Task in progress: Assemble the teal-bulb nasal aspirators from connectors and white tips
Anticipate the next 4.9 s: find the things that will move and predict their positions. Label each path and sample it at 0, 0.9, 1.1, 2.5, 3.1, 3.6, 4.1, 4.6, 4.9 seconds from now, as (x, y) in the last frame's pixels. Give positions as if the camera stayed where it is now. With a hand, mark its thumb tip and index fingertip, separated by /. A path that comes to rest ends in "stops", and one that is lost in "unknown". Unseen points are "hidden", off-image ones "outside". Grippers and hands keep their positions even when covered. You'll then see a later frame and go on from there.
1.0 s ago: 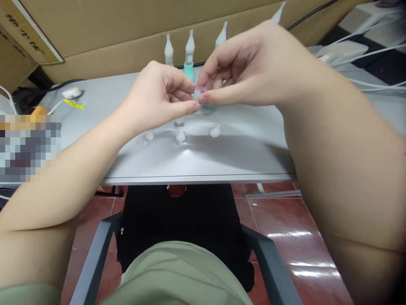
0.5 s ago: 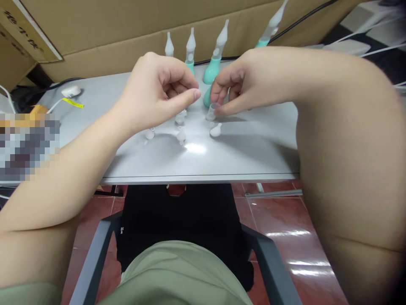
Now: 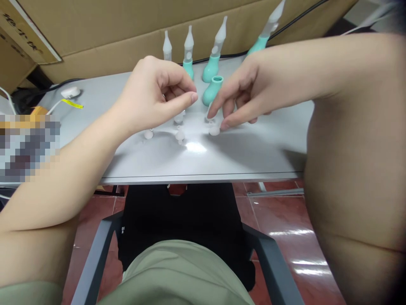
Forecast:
white aspirator tip: (214, 123) (206, 105) (207, 103) (197, 79) (195, 82) (196, 81) (193, 77) (195, 81) (196, 78)
left hand: (200, 106)/(189, 108) (193, 114)/(198, 106) (197, 114)/(199, 105) (205, 88)/(188, 101) (199, 93)/(181, 110) (201, 87)/(199, 105) (205, 88)/(188, 104) (200, 93)/(190, 110) (208, 91)/(197, 105)

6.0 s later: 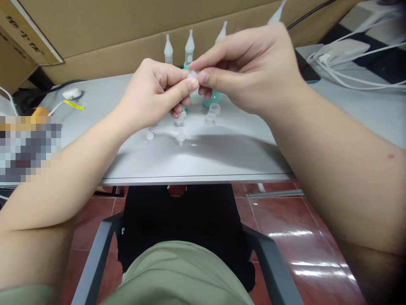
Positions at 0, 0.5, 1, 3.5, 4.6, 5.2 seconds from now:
white aspirator tip: (193, 78) (193, 80) (194, 80) (187, 96) (207, 124) (208, 131)
left hand: (207, 88)/(196, 103) (215, 84)/(194, 105) (204, 92)/(196, 105) (193, 107)/(186, 105) (186, 96)/(193, 85) (167, 95)/(177, 96)
right hand: (189, 82)/(191, 71) (184, 89)/(198, 79) (189, 89)/(200, 77) unknown

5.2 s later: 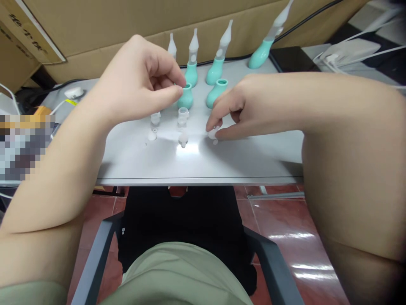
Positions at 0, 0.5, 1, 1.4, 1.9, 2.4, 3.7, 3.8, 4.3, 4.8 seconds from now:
white aspirator tip: (152, 136) (152, 136) (152, 136) (150, 133) (151, 102) (159, 92) (171, 70) (172, 68) (179, 71) (179, 72)
tiny translucent valve: (148, 143) (148, 143) (148, 143) (148, 143) (145, 144) (143, 146) (184, 67) (184, 68) hidden hidden
left hand: (172, 96)/(182, 97) (135, 94)/(132, 99) (141, 120)/(143, 121) (146, 133)/(149, 131) (151, 101)/(142, 103) (161, 91)/(150, 96) (173, 87)/(162, 76) (181, 87)/(162, 74) (182, 82)/(175, 68) (182, 85)/(179, 69)
right hand: (216, 133)/(211, 128) outside/(283, 17) (210, 66)/(233, 85) (182, 108)/(198, 117) (167, 133)/(165, 147) (163, 135)/(164, 150) (189, 70)/(182, 64) (185, 73)/(179, 64) (171, 79)/(184, 67) (176, 75)/(185, 66)

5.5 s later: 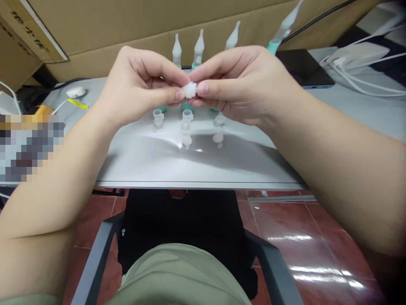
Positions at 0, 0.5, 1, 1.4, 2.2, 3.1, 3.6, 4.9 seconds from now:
white aspirator tip: (190, 90) (190, 91) (190, 94) (189, 93) (185, 91) (192, 90) (184, 101) (159, 143)
left hand: (195, 103)/(194, 85) (200, 104)/(193, 86) (198, 105)/(190, 86) (190, 103)/(192, 88) (186, 100)/(188, 85) (182, 104)/(196, 87) (187, 111)/(184, 97) (154, 133)/(156, 136)
right hand: (185, 93)/(188, 80) (186, 94)/(194, 82) (185, 96)/(194, 84) (184, 97)/(191, 84) (183, 95)/(189, 83) (186, 95)/(197, 84) (184, 106)/(194, 94) (189, 104)/(193, 106)

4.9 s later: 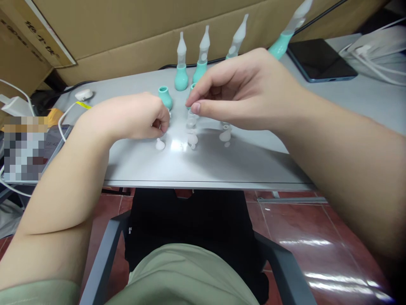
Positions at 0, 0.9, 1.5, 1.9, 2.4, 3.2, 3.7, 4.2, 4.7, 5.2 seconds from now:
clear plastic connector: (161, 121) (161, 121) (161, 121) (165, 127) (164, 126) (188, 87) (191, 84) (195, 90) stops
tiny translucent valve: (190, 108) (187, 95) (193, 86) (192, 88) (192, 89) (198, 80) (203, 69) (201, 80) hidden hidden
left hand: (154, 136)/(157, 138) (186, 104)/(184, 104) (171, 121)/(166, 114) (167, 129)/(160, 119) (163, 134)/(163, 127) (198, 100)/(200, 80) (202, 82)/(196, 58) (197, 98)/(200, 74) (197, 107)/(196, 80) (199, 101)/(199, 77)
right hand: (187, 107)/(189, 111) (180, 95)/(191, 103) (191, 87)/(197, 87) (190, 94)/(197, 90) (191, 95)/(199, 92) (190, 88)/(205, 80) (195, 77)/(209, 70) (196, 87)/(203, 78) (195, 86)/(202, 86) (200, 82)/(200, 89)

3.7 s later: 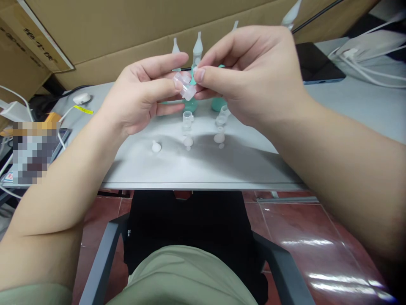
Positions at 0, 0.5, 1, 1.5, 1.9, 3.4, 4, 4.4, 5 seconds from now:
clear plastic connector: (185, 86) (187, 92) (186, 94) (187, 93) (185, 83) (185, 74) (184, 83) (182, 88) (179, 83)
tiny translucent valve: (194, 73) (193, 83) hidden hidden hidden hidden hidden hidden hidden
left hand: (194, 85)/(189, 62) (190, 100)/(192, 77) (190, 108)/(188, 83) (191, 103)/(192, 80) (203, 82)/(184, 74) (189, 96)/(186, 63) (193, 98)/(177, 79) (188, 102)/(182, 85) (186, 104)/(180, 74)
right hand: (187, 80)/(199, 74) (188, 90)/(194, 81) (188, 88)/(194, 88) (193, 85)/(192, 91) (171, 107)/(192, 84) (181, 92)/(186, 74) (174, 105)/(194, 81) (184, 110)/(192, 93) (188, 120)/(190, 85)

